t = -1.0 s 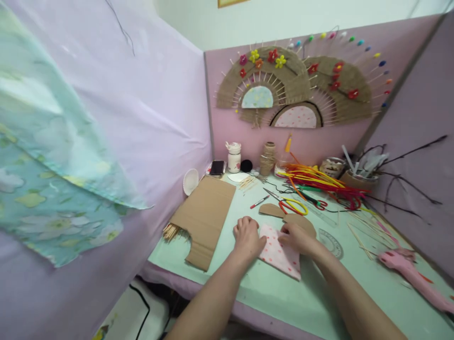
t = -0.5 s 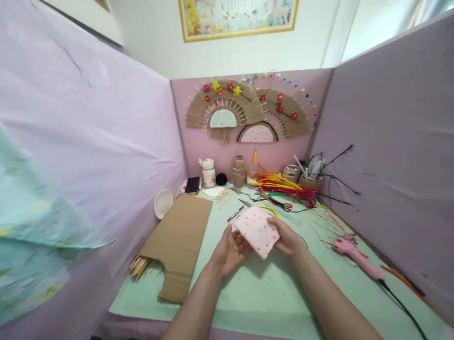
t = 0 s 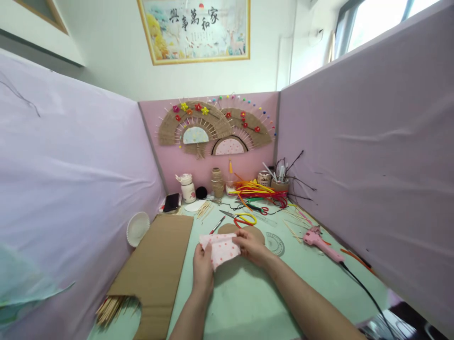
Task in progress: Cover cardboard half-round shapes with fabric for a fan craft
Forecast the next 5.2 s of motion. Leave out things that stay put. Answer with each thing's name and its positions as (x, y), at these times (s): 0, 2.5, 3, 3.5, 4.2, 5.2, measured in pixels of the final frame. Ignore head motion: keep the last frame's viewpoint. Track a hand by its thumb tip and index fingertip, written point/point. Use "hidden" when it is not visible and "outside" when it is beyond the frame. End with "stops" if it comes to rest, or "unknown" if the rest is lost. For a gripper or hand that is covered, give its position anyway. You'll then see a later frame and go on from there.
pink patterned fabric piece: (221, 248) (177, 220) (195, 213) (184, 211) (243, 204) (266, 172)
mint green floral fabric: (25, 288) hidden hidden (236, 273) (231, 285) (231, 285)
left hand: (213, 240)/(211, 240) (173, 215)/(171, 212) (190, 206)/(190, 204) (186, 211)/(179, 203) (232, 233)/(222, 226) (231, 250)/(233, 239)

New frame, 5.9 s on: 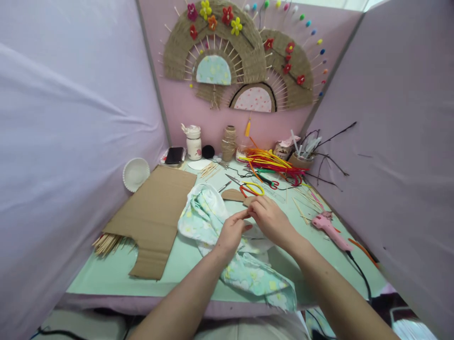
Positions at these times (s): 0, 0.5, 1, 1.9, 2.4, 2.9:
mint green floral fabric: (231, 250) (231, 250) (233, 246) (229, 243) (229, 166) (222, 162)
left hand: (247, 225)/(255, 211) (239, 220)/(242, 207) (199, 207)/(184, 190) (202, 199)/(198, 192) (188, 110)/(189, 110) (190, 111)/(187, 115)

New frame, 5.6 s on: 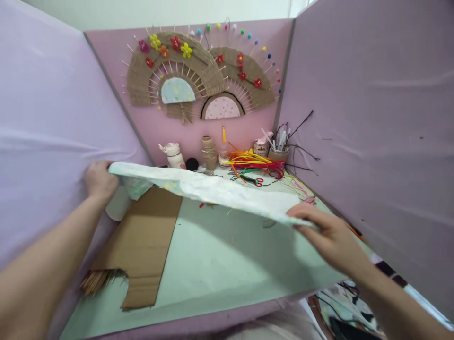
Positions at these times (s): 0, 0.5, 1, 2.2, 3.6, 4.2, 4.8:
mint green floral fabric: (209, 191) (209, 206) (215, 215) (205, 216) (202, 214) stops
red and yellow handled scissors: (232, 190) (232, 190) (232, 190) (232, 190) (235, 191) (280, 264) (275, 239)
left hand: (116, 169)/(116, 163) (239, 259)/(248, 265) (242, 249)/(251, 243) (235, 255)/(228, 239) (233, 263)/(234, 244) (246, 264)/(242, 242) (247, 258)/(242, 237)
right hand: (292, 221)/(286, 221) (259, 253)/(250, 253) (285, 266)/(289, 295) (267, 205)/(268, 207) (235, 193)/(239, 189) (270, 262)/(269, 274) (254, 241)/(265, 241)

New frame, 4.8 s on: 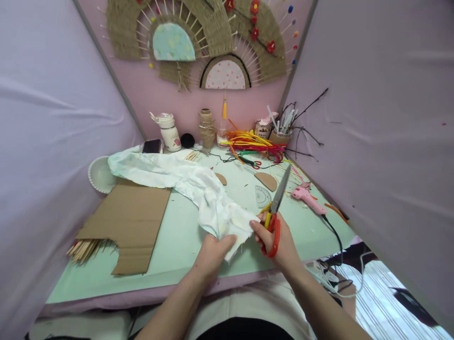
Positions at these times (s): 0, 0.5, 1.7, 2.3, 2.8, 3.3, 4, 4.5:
red and yellow handled scissors: (272, 217) (296, 286) (292, 290) (291, 290) (291, 291) (307, 287) (261, 219) (266, 214)
left hand: (241, 234)/(236, 214) (244, 234)/(233, 209) (252, 240)/(239, 211) (251, 243)/(247, 220) (250, 243)/(244, 221) (243, 239)/(238, 218) (237, 239)/(234, 213) (239, 234)/(234, 212)
right hand: (250, 218)/(259, 220) (292, 306)/(295, 306) (278, 301)/(296, 313) (278, 297)/(298, 314) (277, 300)/(301, 312) (303, 308)/(313, 305) (241, 221)/(249, 221) (245, 217)/(256, 215)

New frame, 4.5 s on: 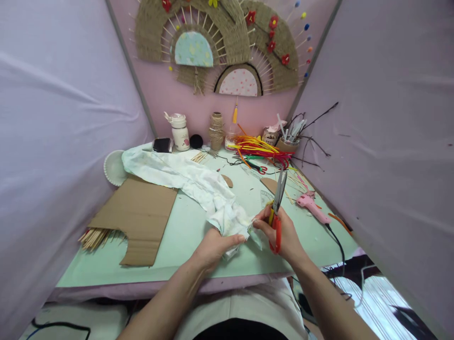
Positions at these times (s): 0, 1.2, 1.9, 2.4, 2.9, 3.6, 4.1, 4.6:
red and yellow handled scissors: (275, 217) hidden (287, 289) (288, 290) (287, 290) (287, 291) (285, 292) (271, 250)
left hand: (247, 234)/(241, 214) (253, 236)/(245, 221) (255, 242)/(249, 226) (255, 243)/(248, 224) (256, 244)/(249, 225) (257, 244)/(249, 224) (258, 244)/(248, 222) (250, 238)/(244, 221)

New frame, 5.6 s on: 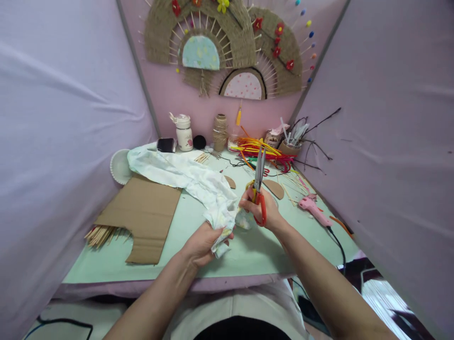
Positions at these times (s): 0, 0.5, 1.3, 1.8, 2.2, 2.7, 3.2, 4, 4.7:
mint green floral fabric: (202, 186) (204, 184) (206, 184) (206, 184) (208, 187) (204, 188) (227, 210) (221, 213) (224, 210)
red and yellow handled scissors: (258, 192) (258, 191) (248, 182) stops
left hand: (239, 230)/(231, 223) (232, 224)/(229, 226) (240, 227)/(235, 214) (237, 225)/(232, 216) (235, 235)/(233, 221) (218, 210)/(226, 208) (209, 238)/(216, 229) (233, 328)/(249, 296) (239, 280)/(250, 256)
right hand: (239, 201)/(252, 198) (243, 198)/(253, 197) (250, 190)/(247, 187) (248, 183)/(252, 183) (249, 199)/(247, 191) (255, 231)/(249, 221) (298, 212)/(288, 212) (303, 239)/(293, 239) (306, 239)/(298, 241)

